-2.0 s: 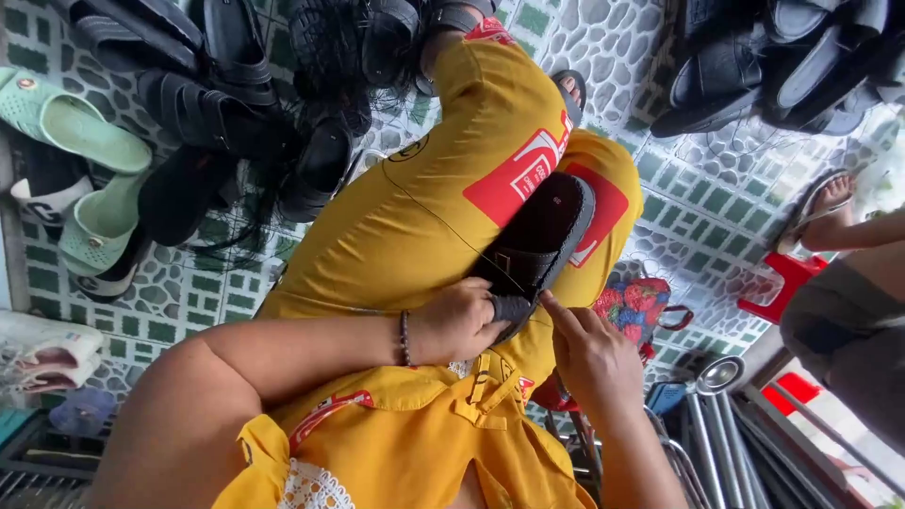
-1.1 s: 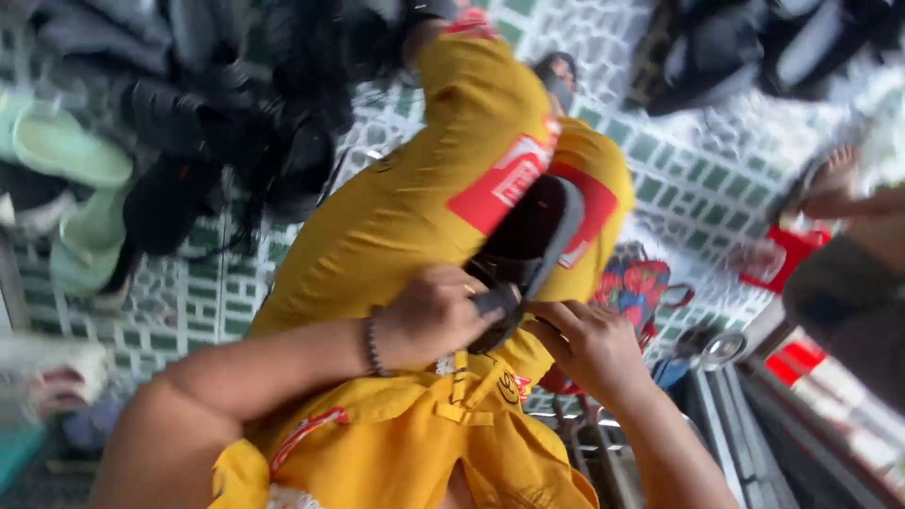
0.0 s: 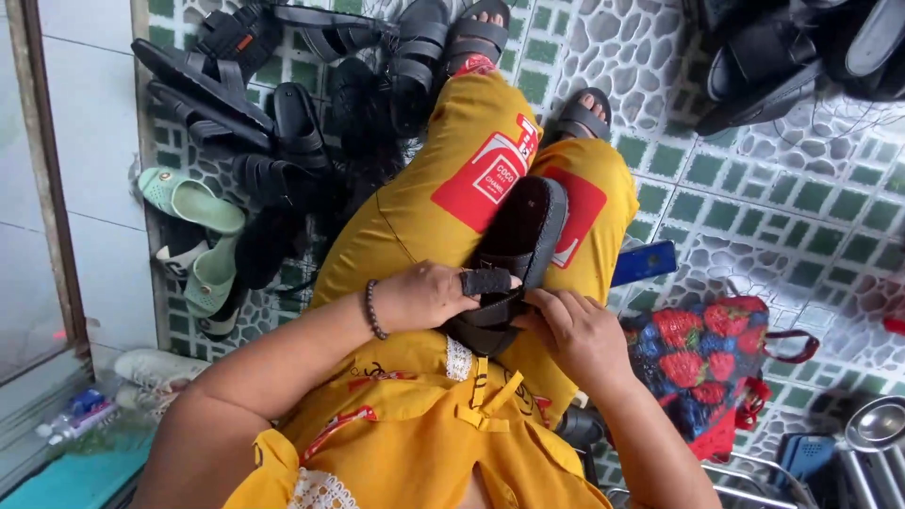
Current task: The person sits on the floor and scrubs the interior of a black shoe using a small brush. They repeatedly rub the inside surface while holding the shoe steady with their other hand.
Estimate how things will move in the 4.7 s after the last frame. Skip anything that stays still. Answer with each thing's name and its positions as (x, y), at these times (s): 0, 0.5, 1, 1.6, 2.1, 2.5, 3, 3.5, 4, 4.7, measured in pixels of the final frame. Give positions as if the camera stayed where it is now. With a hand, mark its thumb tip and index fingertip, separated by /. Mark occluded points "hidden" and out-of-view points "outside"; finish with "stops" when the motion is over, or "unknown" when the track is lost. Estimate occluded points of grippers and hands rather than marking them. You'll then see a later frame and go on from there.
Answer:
black slide sandal with buckle: (512, 260) (503, 256) (503, 261) (500, 265) (505, 266) (493, 273) (503, 278) (530, 277) (510, 259) (501, 256)
stitching awl with dark handle: (539, 307) (612, 357) (573, 411) (542, 349) (597, 364) (580, 359) (559, 352) (538, 346) (534, 332) (528, 312)
thin black sewing thread: (396, 233) (562, 317) (531, 329) (556, 317) (578, 320) (559, 320) (558, 320) (573, 321) (540, 313) (424, 212)
left hand: (493, 301)/(455, 309) (496, 272)/(505, 258) (501, 290)/(472, 289) (495, 295)/(482, 290) (499, 278)/(515, 262) (278, 132)/(295, 120) (463, 282)/(448, 261) (529, 256)/(550, 255) (522, 174)/(535, 177) (498, 304)/(459, 303)
right hand: (523, 314)/(528, 294) (608, 359)/(616, 310) (527, 388)/(538, 383) (519, 323)/(522, 315) (572, 348)/(608, 330) (702, 385)/(666, 381) (602, 345)/(605, 331) (515, 324)/(507, 337) (585, 300)/(572, 292) (533, 326)/(520, 295)

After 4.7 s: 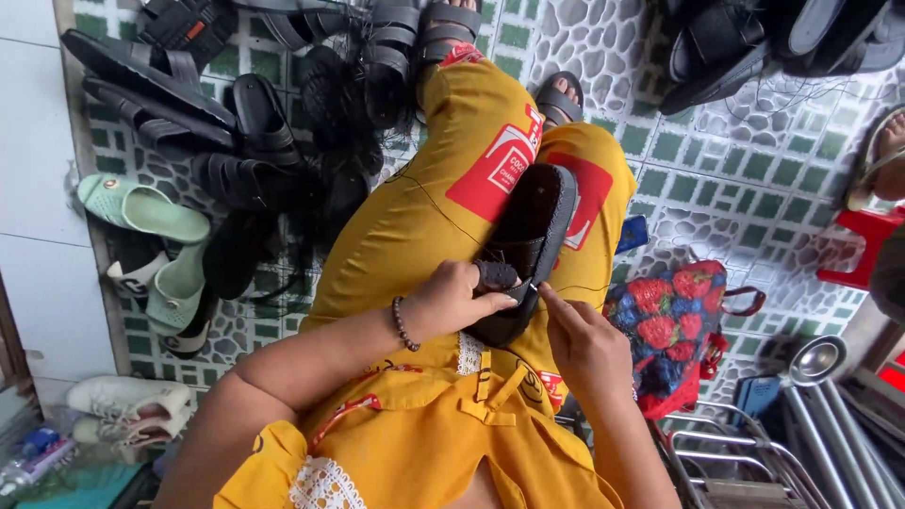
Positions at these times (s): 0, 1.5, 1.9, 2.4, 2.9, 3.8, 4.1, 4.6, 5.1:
stitching awl with dark handle: (553, 304) hidden (614, 348) (563, 316) (782, 431) (578, 305) (554, 323) (554, 333) (695, 358)
thin black sewing thread: (438, 212) (582, 294) (576, 308) (513, 275) (575, 324) (577, 267) (469, 219) (437, 219) (566, 351)
left hand: (523, 298)/(481, 301) (516, 286)/(536, 267) (498, 227)/(486, 221) (504, 256)/(503, 251) (341, 177)/(350, 137) (558, 212)/(560, 215) (435, 159)/(423, 119) (556, 287)/(517, 280) (427, 351)/(421, 356)
right hand: (559, 316)/(544, 288) (611, 320)/(604, 315) (565, 335)/(584, 320) (554, 296)/(567, 278) (778, 405)/(778, 407) (547, 285)/(538, 291) (508, 314)/(552, 278) (519, 314)/(544, 293) (740, 346)/(711, 341)

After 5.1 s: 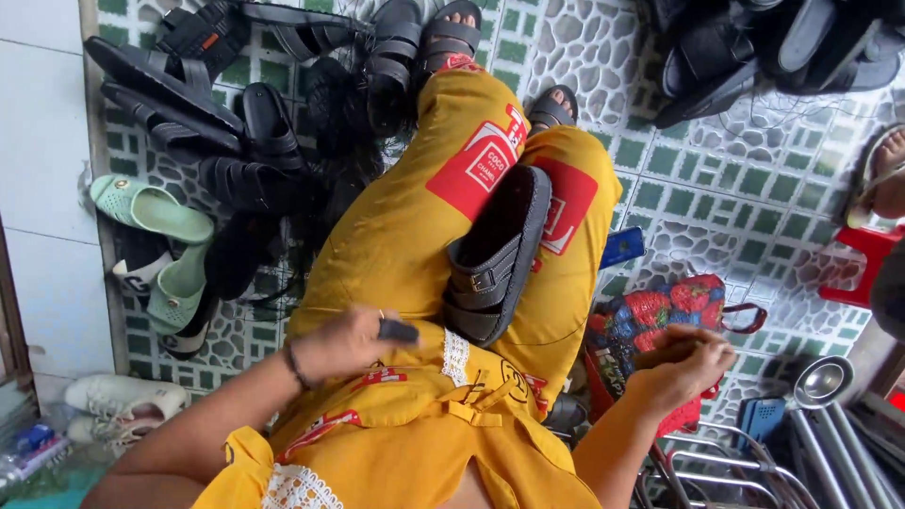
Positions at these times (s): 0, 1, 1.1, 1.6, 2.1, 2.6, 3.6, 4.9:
black slide sandal with buckle: (498, 254) (502, 255) (500, 250) (499, 259) (511, 238) (489, 241) (483, 240) (490, 223)
stitching awl with dark handle: (676, 352) (538, 266) (541, 271) (555, 282) (562, 291) (562, 291) (550, 292) (517, 265)
left hand: (412, 343)/(405, 348) (520, 230)/(530, 220) (526, 230)/(534, 213) (533, 211)/(546, 210) (497, 257)/(487, 245) (454, 256)/(445, 259) (464, 234)/(453, 208) (474, 239)/(489, 208)
right hand: (722, 343)/(694, 338) (540, 285)/(529, 263) (540, 288)/(535, 266) (554, 293)/(556, 287) (616, 274)/(608, 256) (601, 343)/(601, 332) (575, 291)/(587, 274) (517, 275)/(515, 254)

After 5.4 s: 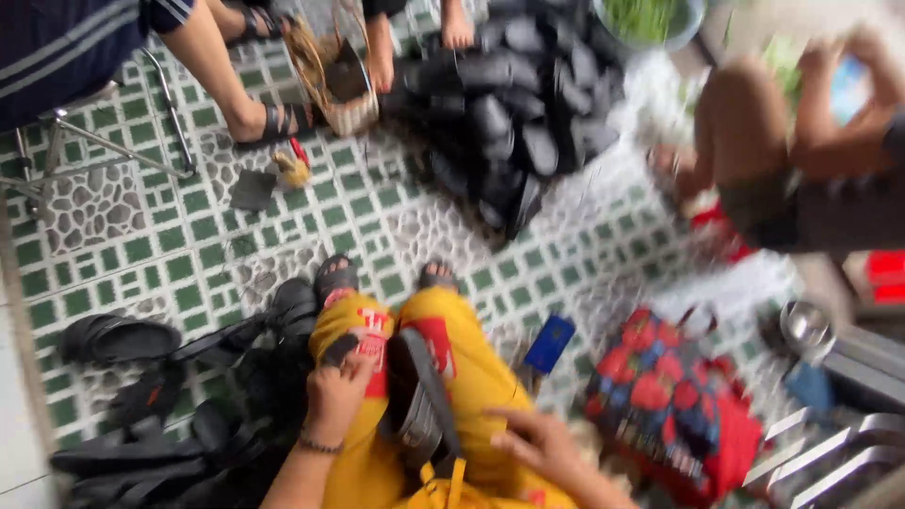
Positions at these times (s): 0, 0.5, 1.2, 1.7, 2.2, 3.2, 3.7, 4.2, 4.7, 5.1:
black slide sandal with buckle: (420, 400) (421, 413) (421, 417) (416, 412) (416, 401) (426, 405) (438, 410) (443, 409) (442, 415) (431, 402)
stitching awl with dark handle: hidden hidden (708, 448) (467, 436) (478, 426) (460, 412) (457, 405) (495, 401) (476, 400) (480, 414)
thin black sewing thread: hidden (496, 412) (521, 468) (513, 425) (506, 386) hidden hidden hidden hidden hidden
left hand: (374, 364)/(361, 363) (409, 412)/(426, 386) (237, 397)/(228, 380) (378, 416)/(389, 422) (420, 321)/(425, 324) (413, 389)/(401, 358) (432, 386)/(426, 371) (439, 373)/(434, 350) (437, 374)/(432, 353) (401, 416)/(384, 418)
right hand: (489, 438)/(479, 411) (513, 452)/(504, 438) (728, 391)/(709, 403) (451, 439)/(450, 426) (447, 420)/(448, 435) (473, 420)/(450, 399) (474, 414)/(450, 400) (508, 418)/(488, 392) (487, 406)/(482, 398) (492, 388)/(485, 358)

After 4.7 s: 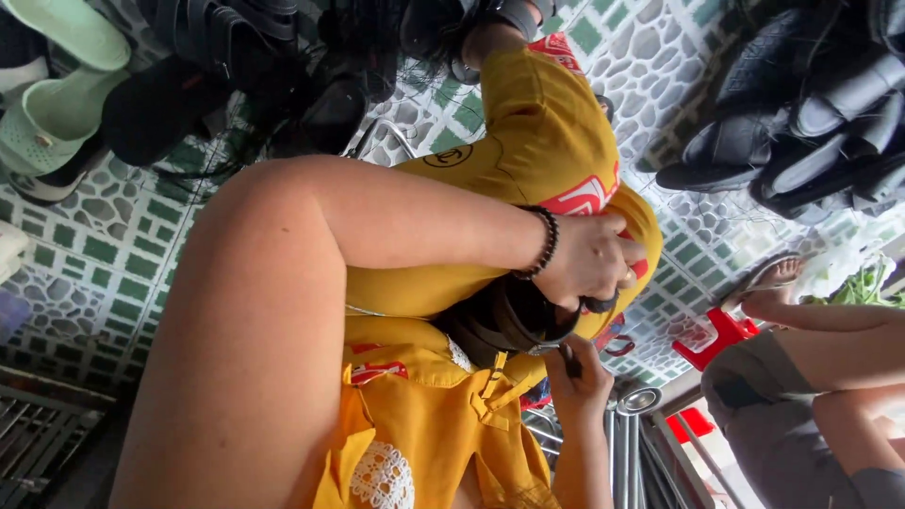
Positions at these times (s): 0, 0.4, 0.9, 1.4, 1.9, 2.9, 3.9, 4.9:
black slide sandal with buckle: (515, 311) (522, 294) (506, 271) (516, 283) (520, 288) (506, 280) stops
stitching awl with dark handle: (568, 361) (571, 391) (571, 391) (571, 391) (559, 368) (549, 346) (538, 375) (545, 378)
thin black sewing thread: hidden hidden hidden hidden hidden (486, 209) hidden (540, 418)
left hand: (573, 308)/(585, 280) (516, 308)/(505, 293) (490, 315)/(483, 310) (523, 225)/(485, 207) (497, 291)/(497, 264) (530, 318)/(541, 297) (513, 314)/(513, 305) (532, 285)/(521, 291)
right hand: (553, 353)/(558, 346) (572, 349)/(600, 328) (490, 355)/(500, 340) (503, 377)/(506, 368) (578, 370)/(593, 362) (542, 353)/(548, 337) (529, 377)/(523, 362) (546, 352)/(545, 352)

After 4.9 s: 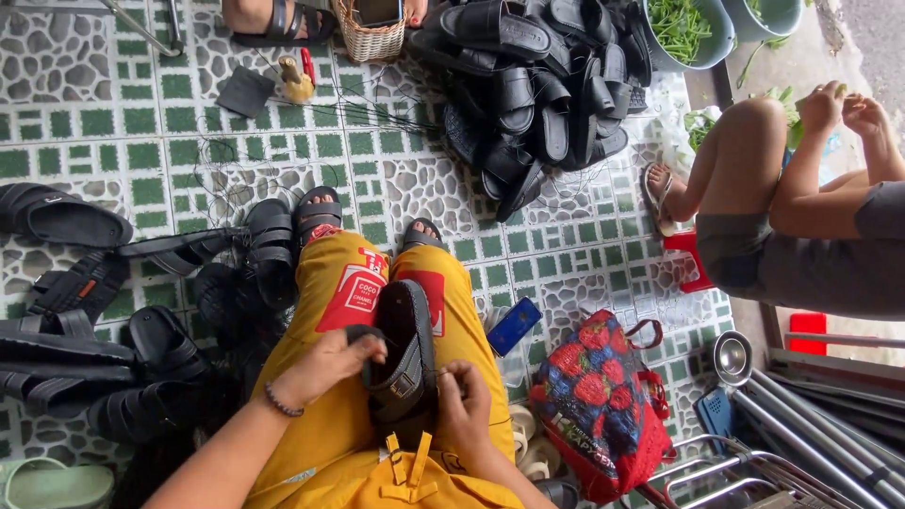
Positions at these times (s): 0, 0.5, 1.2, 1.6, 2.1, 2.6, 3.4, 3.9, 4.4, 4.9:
stitching awl with dark handle: (460, 390) (639, 391) (450, 372) (447, 361) (493, 390) (449, 374) (442, 370) (439, 372) (468, 368) (514, 404)
thin black sewing thread: (488, 421) (480, 424) (479, 328) (465, 328) (467, 349) (466, 344) (464, 335) (467, 343) (468, 333) (463, 373)
left hand: (373, 343)/(384, 354) (223, 286)/(231, 294) (391, 321)/(410, 321) (408, 264)/(415, 264) (414, 349)/(393, 329) (421, 379)/(397, 371) (367, 377)/(354, 359) (400, 377)/(388, 375) (420, 345)/(417, 342) (386, 322)/(383, 310)
right hand: (443, 374)/(442, 374) (671, 378)/(674, 384) (446, 381)/(437, 387) (428, 349)/(426, 361) (510, 362)/(496, 363) (452, 381)/(434, 362) (434, 378)/(438, 365) (433, 377)/(433, 360) (471, 378)/(450, 350) (495, 411)/(490, 377)

